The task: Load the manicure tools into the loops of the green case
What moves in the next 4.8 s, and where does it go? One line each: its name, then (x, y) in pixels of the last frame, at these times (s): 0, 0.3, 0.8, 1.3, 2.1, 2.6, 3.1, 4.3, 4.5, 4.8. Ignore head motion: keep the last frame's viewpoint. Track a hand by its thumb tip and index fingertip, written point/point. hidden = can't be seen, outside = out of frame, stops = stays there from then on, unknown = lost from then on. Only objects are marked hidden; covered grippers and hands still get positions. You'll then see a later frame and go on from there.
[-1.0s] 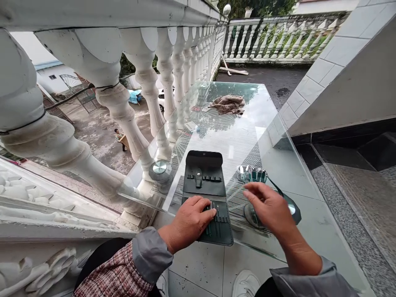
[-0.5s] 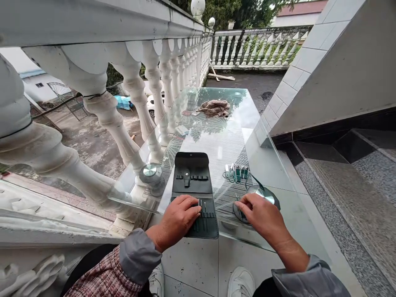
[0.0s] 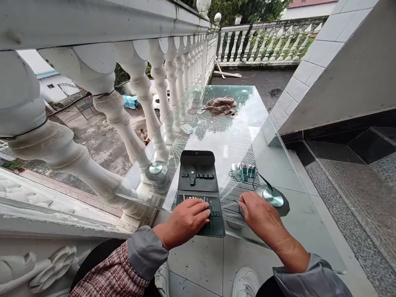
slim metal manicure tool with green handle: (239, 205) (229, 197) (219, 200) (213, 197) (214, 197) (213, 198) (214, 199) (213, 202) stops
left hand: (209, 219)/(211, 215) (211, 222)/(212, 216) (212, 229)/(213, 221) (210, 226)/(210, 224) (211, 227)/(211, 222) stops
right hand: (243, 202)/(242, 207) (232, 199)/(231, 199) (219, 197)/(221, 191) (212, 194)/(212, 184) (213, 195)/(213, 184) (212, 196)/(210, 186) (214, 190)/(211, 185) (217, 194)/(215, 190) (215, 194)/(211, 190) (217, 194)/(212, 189)

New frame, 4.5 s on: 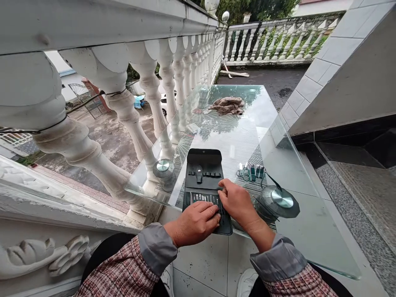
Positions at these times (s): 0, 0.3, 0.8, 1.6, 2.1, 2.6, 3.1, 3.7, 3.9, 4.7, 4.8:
thin dark-handled manicure pick: hidden hidden hidden hidden hidden hidden hidden (256, 199) (249, 196) (237, 196) (236, 196)
left hand: (218, 224)/(220, 218) (219, 224)/(220, 219) (218, 224)/(220, 218) (219, 223)/(220, 219) (220, 229)/(221, 221) (225, 239)/(227, 229) (223, 238)/(229, 228) (221, 233)/(229, 225) (221, 236)/(228, 227) stops
right hand: (222, 192)/(219, 188) (225, 192)/(219, 187) (223, 194)/(218, 188) (225, 198)/(219, 193) (229, 191)/(228, 186) (251, 195)/(250, 188) (274, 199)/(274, 191) (265, 204)/(257, 196) (254, 200)/(248, 195) (244, 198)/(235, 198) (245, 200)/(237, 199)

